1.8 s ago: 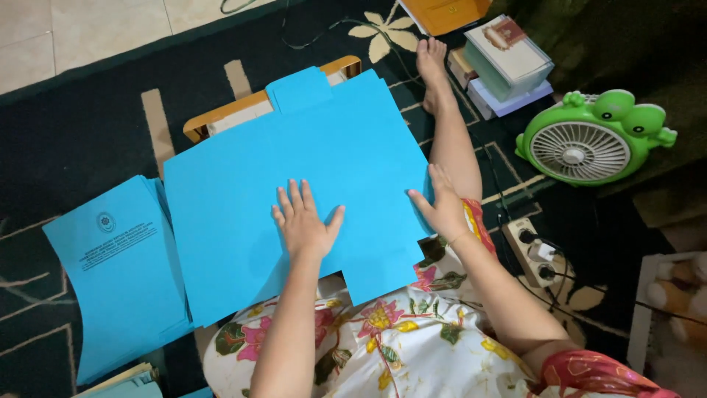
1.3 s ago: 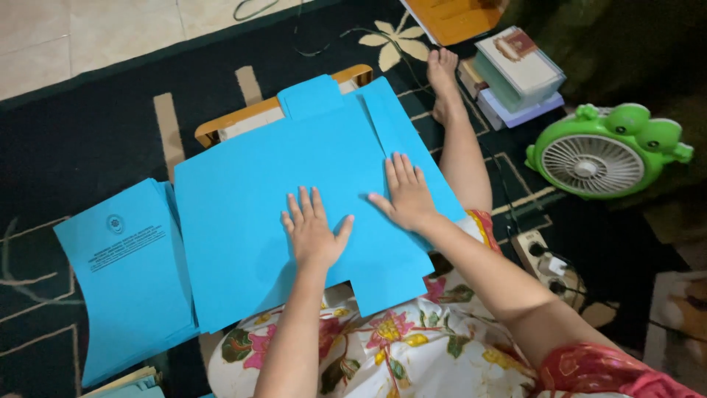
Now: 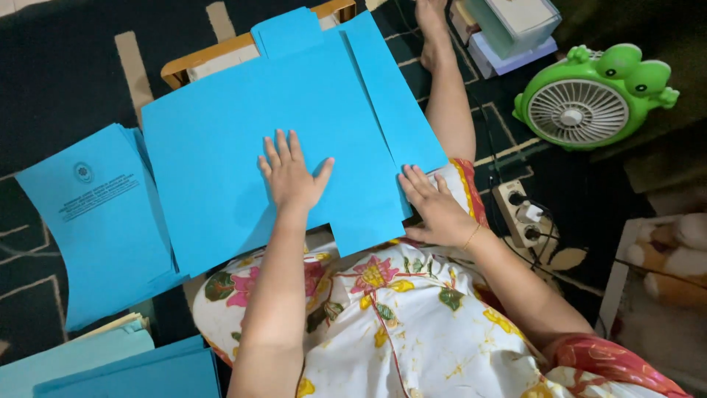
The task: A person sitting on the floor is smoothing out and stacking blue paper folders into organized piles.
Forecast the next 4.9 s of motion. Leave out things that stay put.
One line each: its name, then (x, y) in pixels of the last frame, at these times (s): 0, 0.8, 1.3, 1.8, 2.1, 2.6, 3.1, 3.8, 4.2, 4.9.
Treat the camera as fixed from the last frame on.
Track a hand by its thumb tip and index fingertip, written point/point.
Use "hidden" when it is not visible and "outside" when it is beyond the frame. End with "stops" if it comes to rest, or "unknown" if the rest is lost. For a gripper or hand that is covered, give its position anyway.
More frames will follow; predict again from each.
blue paper folder: (276, 144) (280, 149) (274, 154) (275, 159) (273, 158) (273, 160) (271, 161) (267, 161) (271, 163) (272, 167)
left hand: (330, 161)/(290, 135) (304, 157)/(291, 138) (319, 164)/(291, 143) (320, 166)/(292, 145) (320, 166)/(292, 144) (319, 165)/(292, 145) (318, 167)/(293, 145) (311, 168)/(275, 146) (333, 140)/(304, 107) (304, 78)/(276, 64)
right hand: (408, 234)/(401, 175) (314, 200)/(313, 164) (336, 116)/(351, 76) (318, 53)/(321, 48) (327, 41)/(317, 51) (319, 49)/(315, 57) (265, 100)/(264, 73) (314, 158)/(308, 127) (358, 152)/(368, 123) (356, 149)/(366, 121)

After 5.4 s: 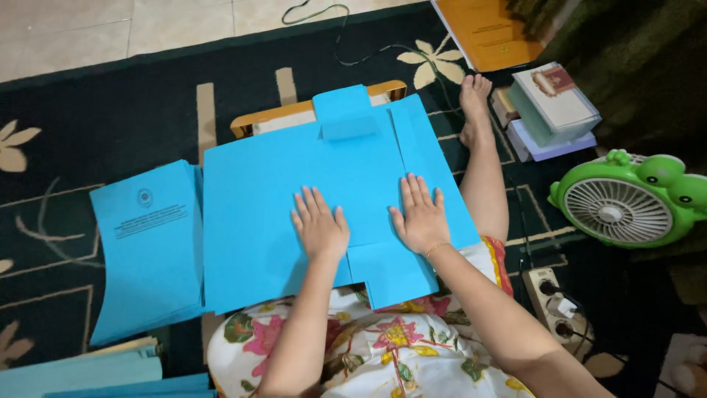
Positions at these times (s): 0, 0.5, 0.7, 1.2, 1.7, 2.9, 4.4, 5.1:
blue paper folder: (309, 208) (311, 203) (307, 207) (346, 216) (374, 194) (366, 193) (360, 185) (363, 185)
left hand: (338, 210)/(315, 192) (246, 267)/(217, 276) (208, 290)/(185, 289) (329, 282)/(303, 237) (374, 243)/(354, 210) (375, 242)/(354, 211) (359, 235)/(354, 205) (357, 233)/(353, 202)
right hand: (392, 206)/(404, 181) (389, 206)/(401, 180) (388, 207)/(401, 180) (390, 203)/(408, 171) (409, 191)/(423, 157) (405, 224)/(415, 195) (372, 234)/(370, 203) (378, 123)/(387, 105)

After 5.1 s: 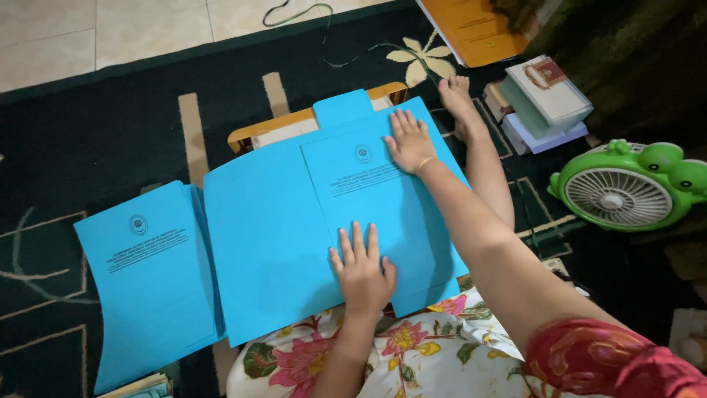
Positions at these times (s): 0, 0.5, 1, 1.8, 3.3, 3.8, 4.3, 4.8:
blue paper folder: (378, 205) (394, 211) (393, 212) (396, 213) (390, 210) (395, 228) (381, 225) (357, 257)
left hand: (381, 259)/(373, 226) (388, 244)/(369, 215) (343, 160)/(314, 145) (395, 226)/(395, 193) (357, 164)/(328, 146) (372, 273)/(339, 250) (341, 297)/(321, 284) (317, 317)/(310, 294)
right hand: (385, 136)/(392, 115) (411, 218)/(417, 187) (412, 215)/(415, 186) (414, 211)/(415, 186) (413, 212)/(413, 190) (409, 215)/(410, 197) (409, 207)/(409, 194) (409, 243)/(399, 223)

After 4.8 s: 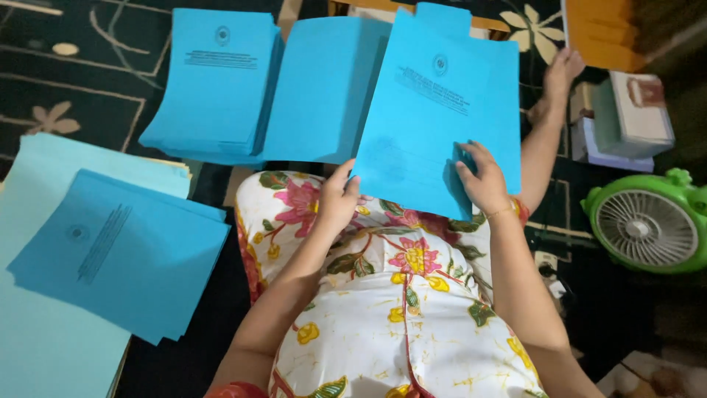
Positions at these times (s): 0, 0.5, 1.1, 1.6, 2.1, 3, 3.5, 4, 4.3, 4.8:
blue paper folder: (433, 119) (153, 133) (107, 247) (200, 211) stops
blue paper folder: (326, 94) (326, 94) (326, 94) (326, 94) (392, 124) (390, 132) (387, 129) (384, 128) (379, 130) (380, 133)
left hand: (355, 179)/(356, 161) (188, 255)/(172, 246) (150, 329)/(128, 331) (270, 176)/(237, 153) (413, 151)/(392, 112) (414, 154)/(390, 116) (414, 160)/(389, 122) stops
right hand: (460, 165)/(461, 145) (292, 166)/(288, 146) (226, 207)/(228, 193) (461, 144)/(483, 128) (463, 163)/(494, 156) (465, 124)/(491, 115) (484, 166)/(513, 157) (467, 158)/(486, 148) (455, 92)/(480, 82) (459, 124)/(478, 110)

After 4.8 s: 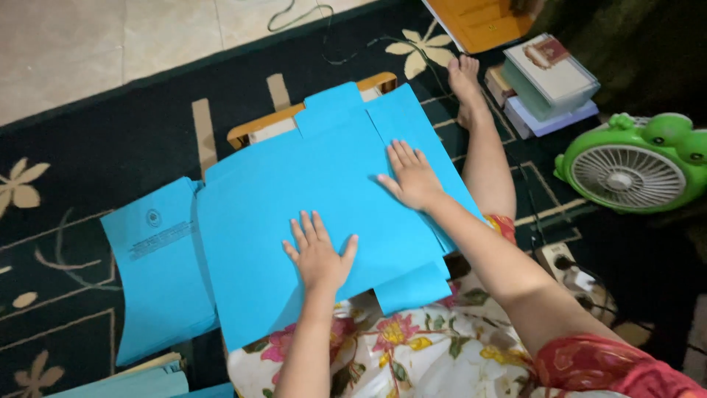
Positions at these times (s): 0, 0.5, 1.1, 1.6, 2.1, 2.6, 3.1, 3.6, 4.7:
blue paper folder: (318, 216) (311, 211) (308, 214) (312, 210) (317, 214) (314, 213) (311, 211) (305, 215) (301, 214)
left hand: (354, 238)/(314, 215) (345, 227)/(306, 205) (344, 232)/(307, 207) (330, 229)/(309, 207) (330, 175)/(305, 151) (310, 116)/(308, 126) (378, 136)/(369, 113) (323, 162)/(295, 151) (208, 318)/(189, 322)
right hand: (377, 177)/(390, 149) (442, 282)/(435, 233) (396, 226)/(416, 192) (361, 241)/(364, 203) (382, 218)/(391, 176) (380, 218)/(391, 177) (377, 217)/(389, 175) (375, 218)/(385, 178) (372, 221)/(384, 182)

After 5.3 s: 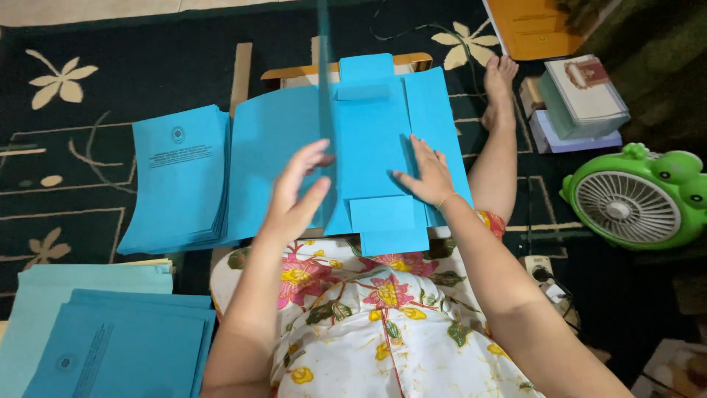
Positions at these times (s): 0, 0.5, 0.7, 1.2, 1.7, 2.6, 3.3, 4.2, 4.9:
blue paper folder: (359, 157) (382, 152) (378, 148) (377, 148) (377, 146) (380, 151) (380, 144) (377, 157) (377, 149)
left hand: (332, 178)/(328, 139) (375, 186)/(354, 159) (376, 185)/(354, 158) (377, 183)/(355, 157) (373, 182)/(354, 158) (364, 179)/(357, 156) (363, 178)/(357, 155) (378, 112)/(371, 93) (364, 205)/(343, 176)
right hand: (393, 173)/(411, 134) (417, 146)/(429, 121) (399, 155)/(403, 133) (374, 98)/(387, 79) (410, 179)/(422, 153) (390, 96)/(398, 78) (390, 202)/(399, 176) (396, 114)/(404, 96) (392, 113)/(400, 96)

